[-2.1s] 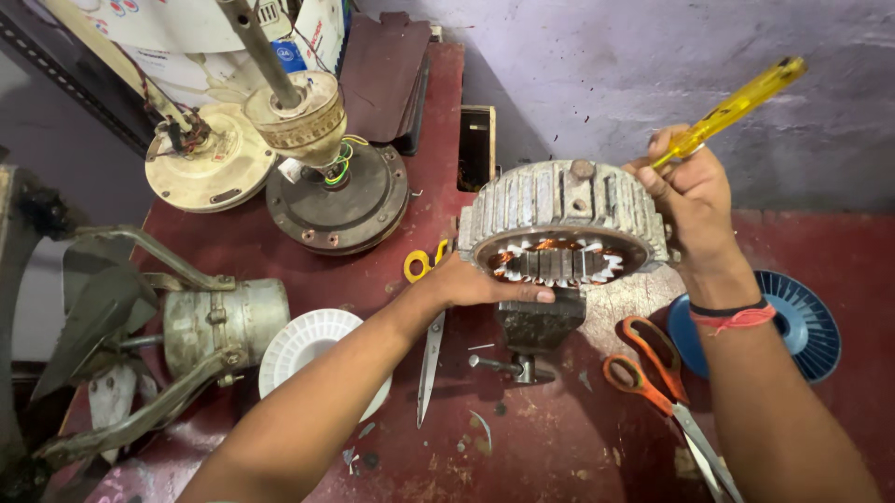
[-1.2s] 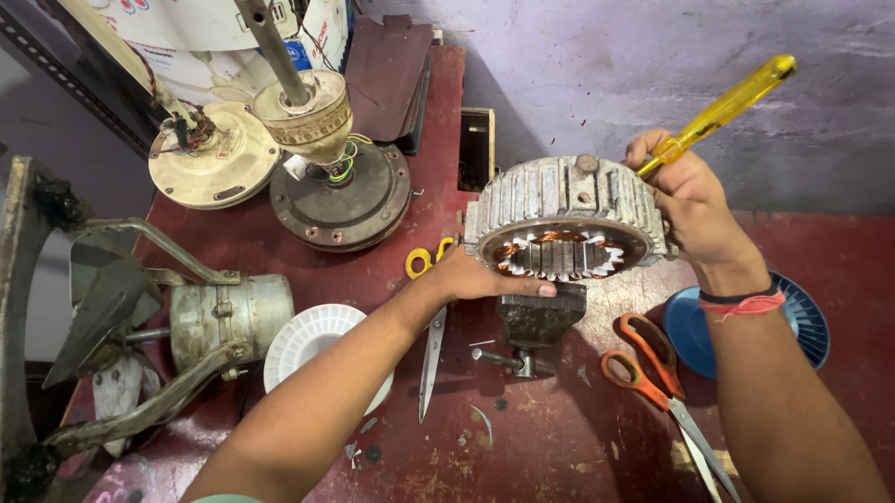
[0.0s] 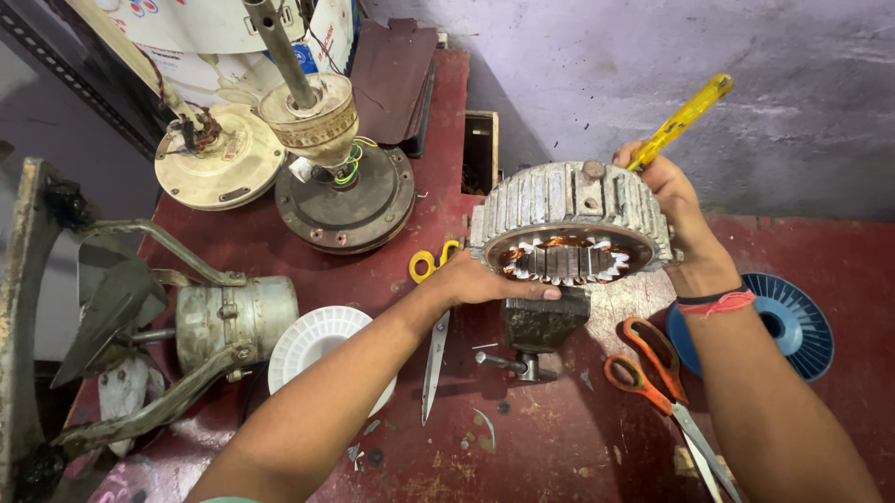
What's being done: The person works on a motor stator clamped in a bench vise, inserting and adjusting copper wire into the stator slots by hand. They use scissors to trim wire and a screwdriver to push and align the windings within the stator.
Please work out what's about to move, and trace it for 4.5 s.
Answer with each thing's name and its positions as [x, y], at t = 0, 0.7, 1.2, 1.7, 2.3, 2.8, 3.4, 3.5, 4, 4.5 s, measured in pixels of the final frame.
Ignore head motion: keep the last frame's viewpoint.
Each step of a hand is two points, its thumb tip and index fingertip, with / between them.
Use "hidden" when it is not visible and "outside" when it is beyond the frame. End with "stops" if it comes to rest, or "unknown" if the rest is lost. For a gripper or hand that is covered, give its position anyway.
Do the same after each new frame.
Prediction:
yellow-handled screwdriver: [657, 142] [728, 192] [657, 183] [642, 175] [641, 178] [668, 192] [648, 177] [646, 177] [617, 163] [806, 120]
left hand: [550, 297]/[547, 243] [554, 299]/[554, 245] [553, 295]/[553, 243] [543, 300]/[553, 242] [540, 305]/[540, 249] [470, 268]/[513, 208] [502, 299]/[526, 220] [505, 301]/[530, 225] [530, 310]/[533, 240] [551, 296]/[544, 240]
right hand: [643, 200]/[621, 163] [691, 195]/[688, 190] [690, 270]/[607, 198] [590, 295]/[580, 235] [575, 296]/[580, 237] [599, 296]/[625, 197] [594, 298]/[585, 231] [592, 301]/[588, 230] [642, 290]/[624, 206] [799, 110]/[775, 113]

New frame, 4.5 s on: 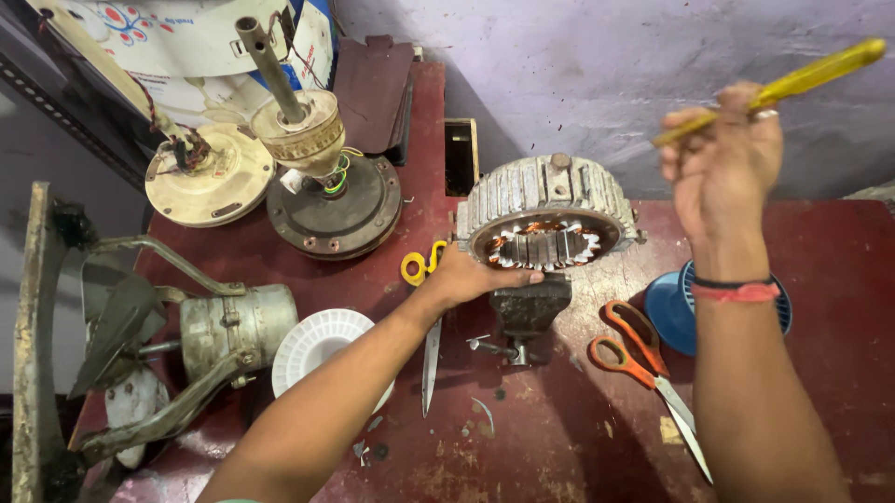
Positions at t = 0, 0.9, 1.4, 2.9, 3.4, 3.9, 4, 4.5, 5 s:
yellow-handled screwdriver: [748, 102] [635, 133] [642, 116] [657, 145] [668, 143] [628, 144] [627, 145] [728, 179] [618, 176]
right hand: [741, 93]/[721, 98] [604, 151]/[606, 151] [602, 144]/[612, 139] [615, 164]/[626, 163] [623, 159]/[633, 155] [600, 156]/[595, 159] [600, 158]/[594, 161] [717, 165]/[704, 191] [666, 220]/[595, 210]

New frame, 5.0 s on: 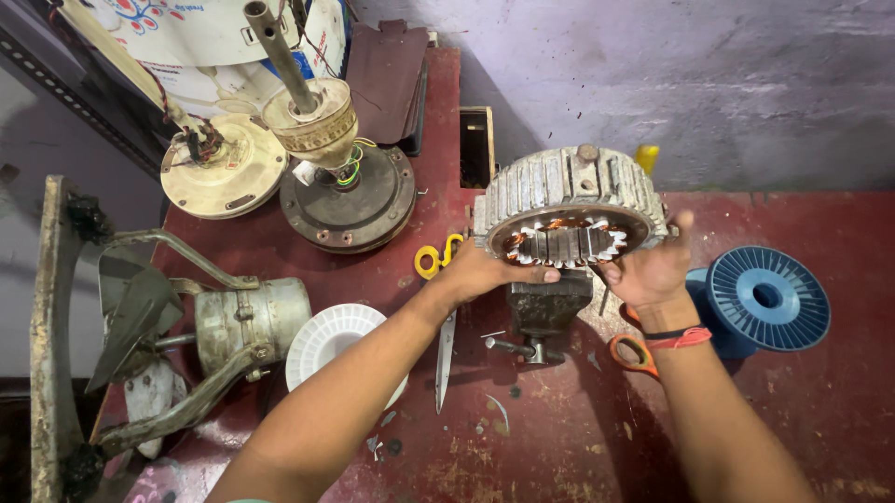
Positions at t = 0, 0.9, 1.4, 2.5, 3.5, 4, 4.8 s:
yellow-handled screwdriver: [643, 166] hidden hidden [641, 167] [660, 225] [723, 365] [514, 372]
left hand: [555, 279]/[550, 227] [554, 282]/[549, 232] [556, 282]/[552, 233] [555, 283]/[552, 231] [550, 280]/[545, 224] [521, 285]/[525, 217] [497, 210]/[510, 201]
right hand: [695, 213]/[618, 201] [573, 277]/[580, 225] [574, 279]/[578, 229] [577, 276]/[579, 225] [641, 248]/[656, 235] [690, 362]/[702, 361] [517, 378]/[516, 344]

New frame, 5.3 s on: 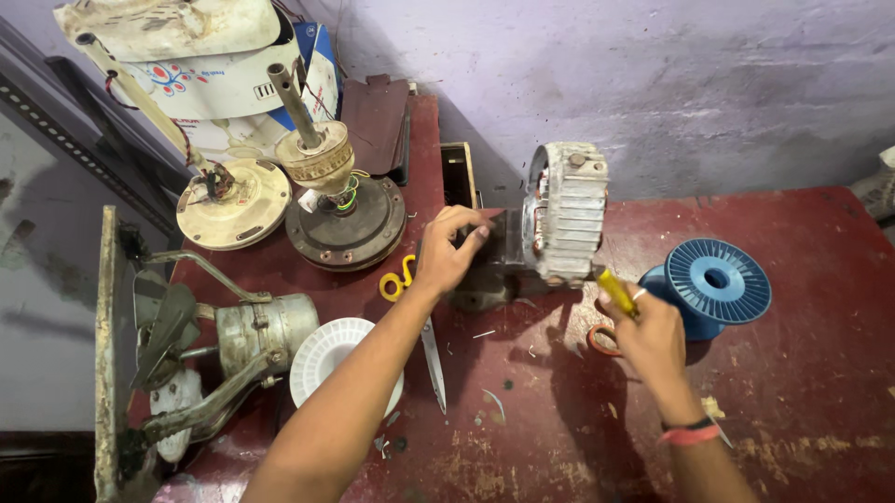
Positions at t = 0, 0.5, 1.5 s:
yellow-handled screwdriver: [624, 299] [648, 250] [609, 312]
ribbed motor stator with copper windings: [566, 214] [565, 204] [549, 190]
dark metal bench vise: [492, 258] [491, 262] [494, 289]
left hand: [484, 231]/[485, 225] [511, 244]/[495, 212] [503, 229]/[488, 226]
right hand: [610, 301]/[612, 280] [621, 276]/[627, 247] [569, 279]/[591, 273]

